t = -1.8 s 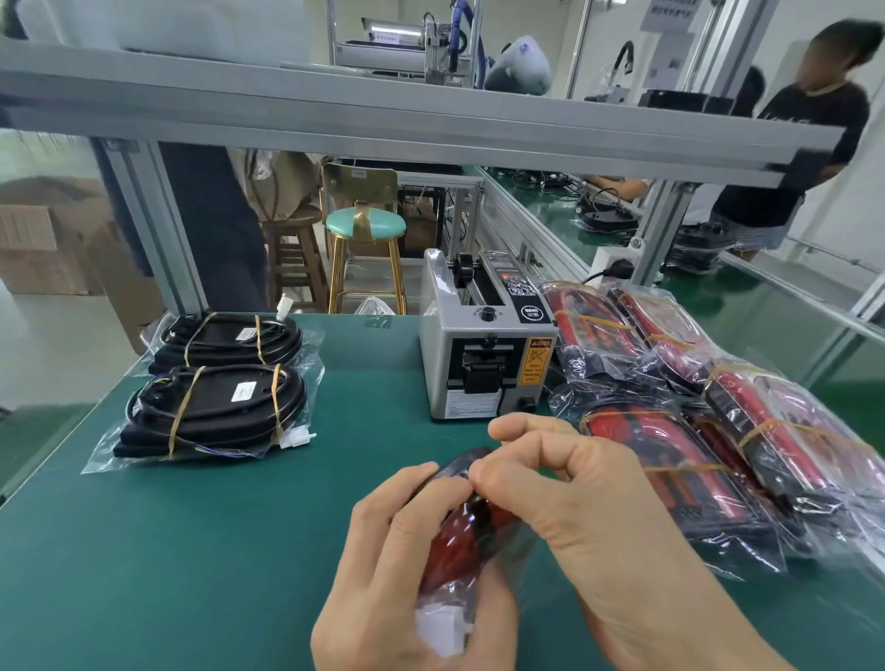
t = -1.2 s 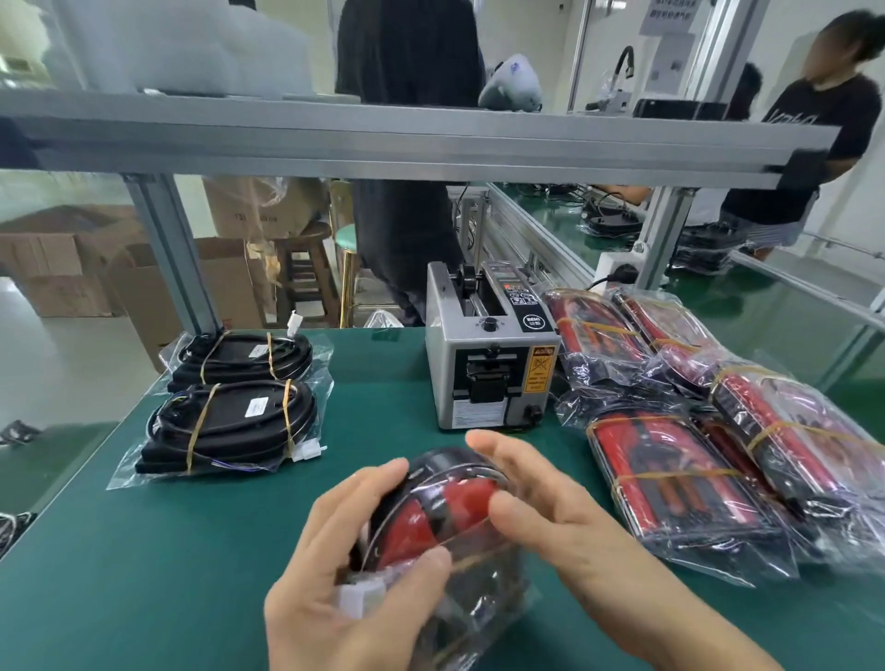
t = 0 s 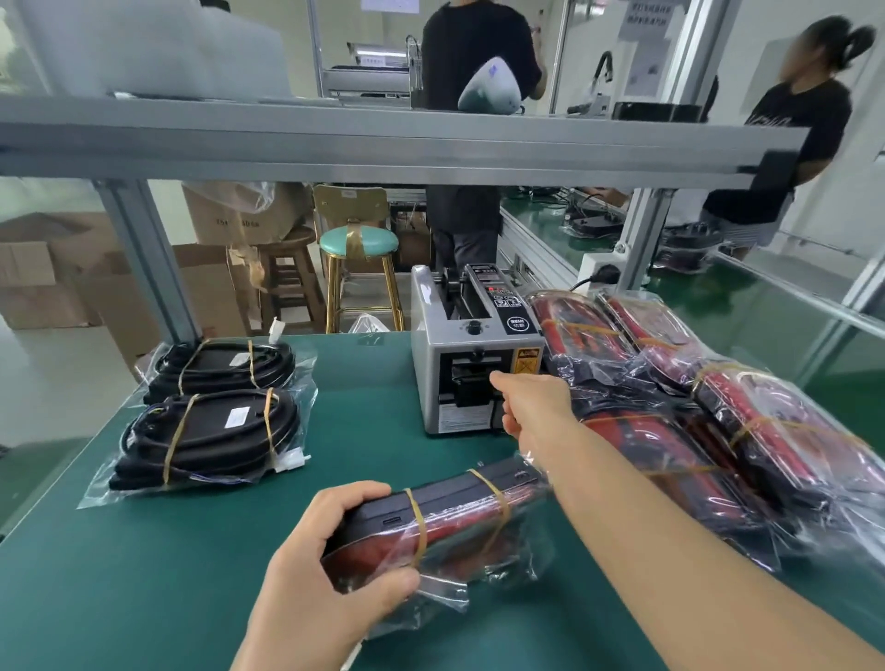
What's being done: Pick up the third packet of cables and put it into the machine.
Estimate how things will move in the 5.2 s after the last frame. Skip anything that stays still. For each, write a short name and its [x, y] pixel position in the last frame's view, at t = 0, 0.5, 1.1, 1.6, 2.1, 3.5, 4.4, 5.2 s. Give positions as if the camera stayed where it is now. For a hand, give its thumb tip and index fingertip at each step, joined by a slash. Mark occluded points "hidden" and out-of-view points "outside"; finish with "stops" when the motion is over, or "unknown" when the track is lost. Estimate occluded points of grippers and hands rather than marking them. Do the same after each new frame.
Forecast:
bagged red and black light unit with cable: [440, 533] [425, 523] [430, 537] [422, 542] [425, 543] [430, 546] [435, 578] [379, 575]
left hand: [425, 605]/[409, 507] [412, 586]/[391, 502] [470, 578]/[424, 522] [467, 571]/[398, 521] [468, 575]/[409, 535] [428, 602]/[407, 524] [452, 565]/[472, 484] [453, 560]/[477, 538]
right hand: [489, 382]/[496, 386] [481, 372]/[496, 377] [411, 471]/[419, 485] [427, 530]/[423, 537] [425, 533]/[424, 542] [511, 525]/[493, 404] [502, 548]/[500, 544] [480, 365]/[484, 368]

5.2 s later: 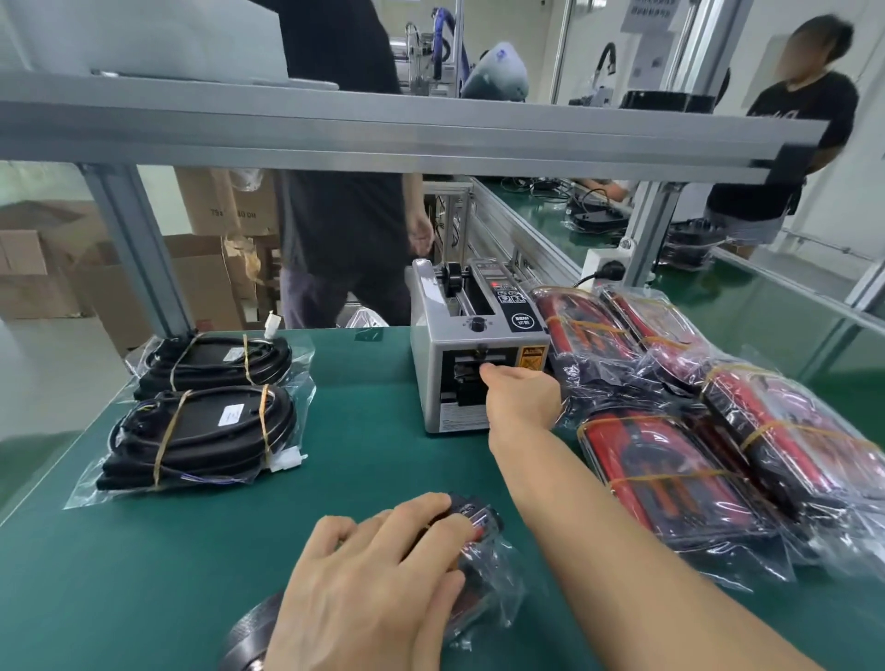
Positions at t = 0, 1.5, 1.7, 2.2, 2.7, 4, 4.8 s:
bagged red and black light unit with cable: [380, 588] [376, 617] [376, 614] [379, 614] [383, 608] [416, 552] [380, 528]
left hand: [459, 573]/[483, 548] [474, 606]/[476, 530] [474, 600]/[484, 535] [472, 608]/[476, 546] [471, 615]/[496, 521] [453, 574]/[428, 484] unknown
right hand: [484, 363]/[487, 367] [478, 521]/[483, 540] [472, 524]/[481, 546] [473, 498]/[479, 477] [486, 531]/[459, 514] [427, 506]/[432, 498] [526, 399]/[516, 406]

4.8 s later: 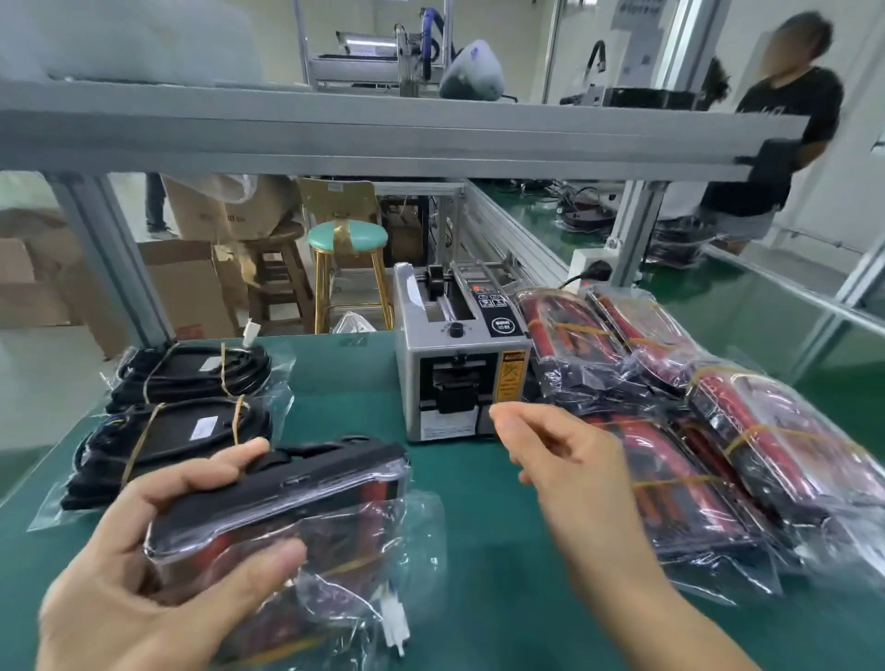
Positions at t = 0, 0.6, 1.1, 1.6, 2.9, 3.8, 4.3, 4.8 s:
bagged red and black light unit with cable: [333, 556] [311, 539] [313, 549] [344, 549] [356, 552] [374, 552] [370, 560] [320, 601]
right hand: [499, 410]/[487, 419] [467, 375]/[470, 378] [462, 377]/[475, 384] [352, 490]/[360, 473] [364, 515]/[387, 510] [382, 518]/[397, 531] [363, 509]/[387, 461] [398, 670]/[365, 509]

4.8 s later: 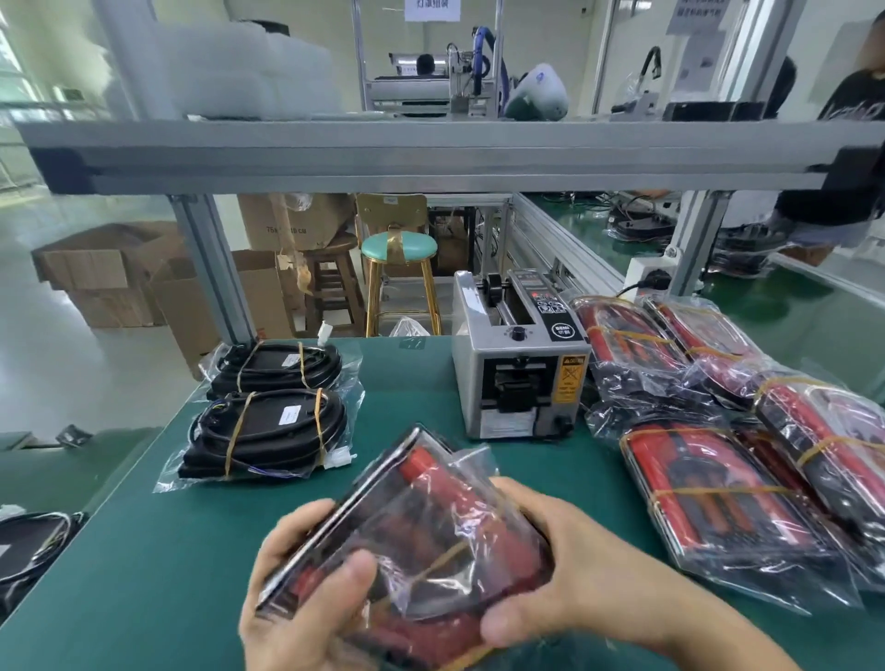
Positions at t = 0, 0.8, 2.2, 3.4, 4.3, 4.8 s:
bagged red and black light unit with cable: [412, 556] [441, 521] [422, 537] stops
left hand: [426, 604]/[369, 514] [432, 557]/[408, 463] [441, 546]/[416, 482] [440, 578]/[404, 539] [440, 577]/[393, 538] [448, 577]/[405, 536]
right hand: [480, 621]/[444, 485] [484, 551]/[445, 464] [399, 485]/[403, 510] [413, 527]/[410, 534] [406, 519]/[410, 536] [410, 535]/[406, 539]

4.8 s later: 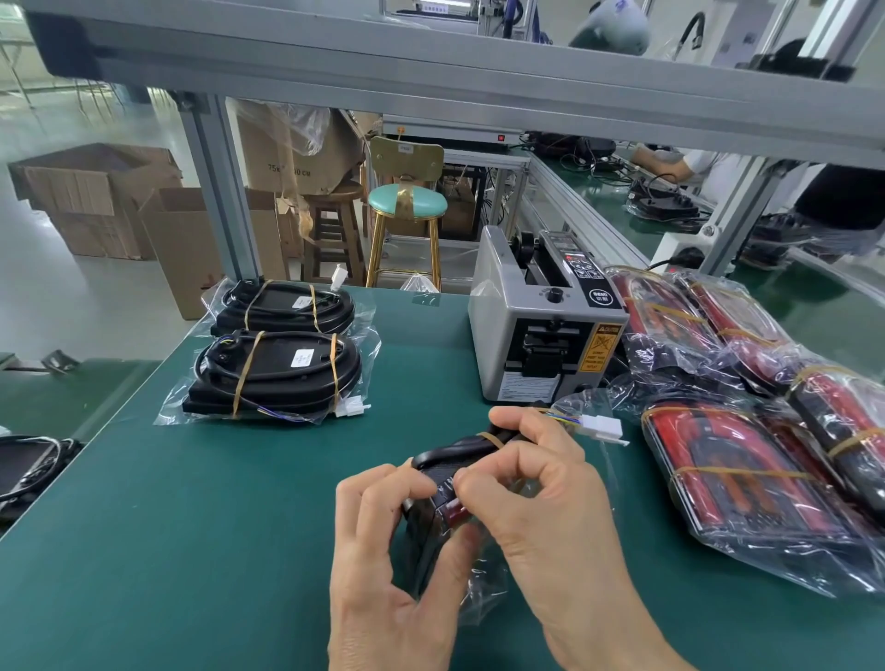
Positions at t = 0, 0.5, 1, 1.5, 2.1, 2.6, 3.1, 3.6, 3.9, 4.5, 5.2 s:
bagged red and black light unit with cable: [473, 495] [474, 497] [469, 496] [474, 502] [465, 532] [465, 548] [467, 551] [456, 540] [439, 510] [445, 500] [426, 508]
left hand: [498, 535]/[455, 489] [477, 539]/[459, 495] [501, 543]/[480, 511] [455, 529]/[449, 448] [510, 603]/[515, 521] [531, 604]/[525, 522] [537, 581]/[522, 522] [513, 590]/[499, 541] [490, 539]/[502, 530] [498, 521]/[503, 527] [481, 543]/[494, 520]
right hand: [452, 489]/[448, 493] [468, 473]/[475, 409] [447, 458]/[445, 433] [544, 532]/[519, 422] [569, 550]/[551, 482] [592, 550]/[568, 563] [568, 523]/[514, 500] [561, 461]/[558, 480] [576, 448]/[564, 455] [560, 342]/[562, 344] [555, 341]/[565, 349]

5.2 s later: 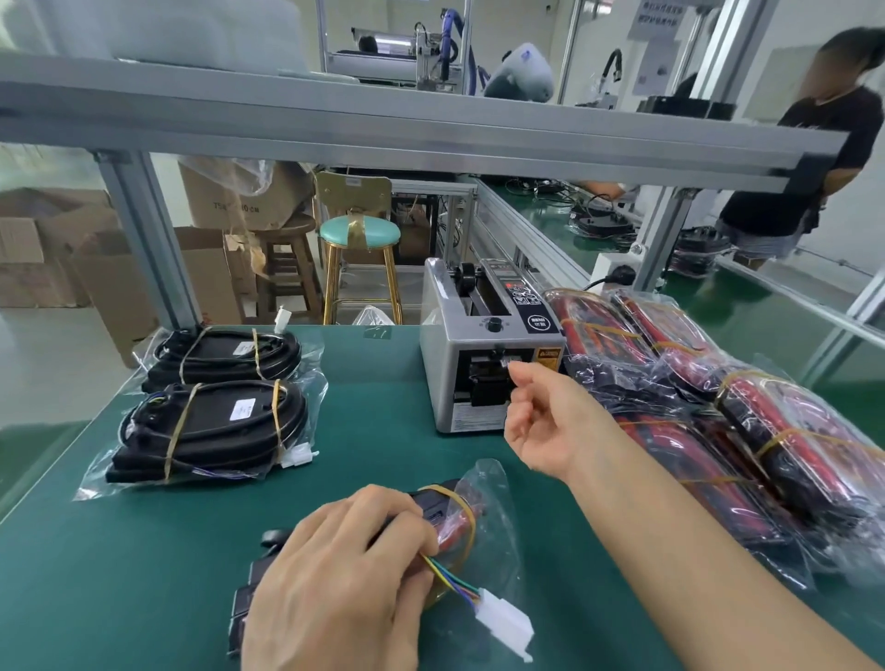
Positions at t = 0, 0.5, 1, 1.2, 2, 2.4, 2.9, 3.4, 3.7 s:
left hand: [427, 597]/[437, 571] [431, 592]/[437, 565] [419, 577]/[430, 568] [418, 574]/[428, 569] [428, 618]/[438, 547] [429, 625]/[439, 552] [430, 605]/[436, 540] [431, 591]/[435, 544] [434, 593]/[442, 509]
right hand: [496, 372]/[507, 378] [513, 426]/[512, 435] [442, 512]/[435, 527] [440, 517]/[436, 533] [436, 532]/[438, 553] [453, 527]/[456, 533] [455, 519]/[452, 513] [452, 516]/[442, 506] [451, 517]/[439, 508]

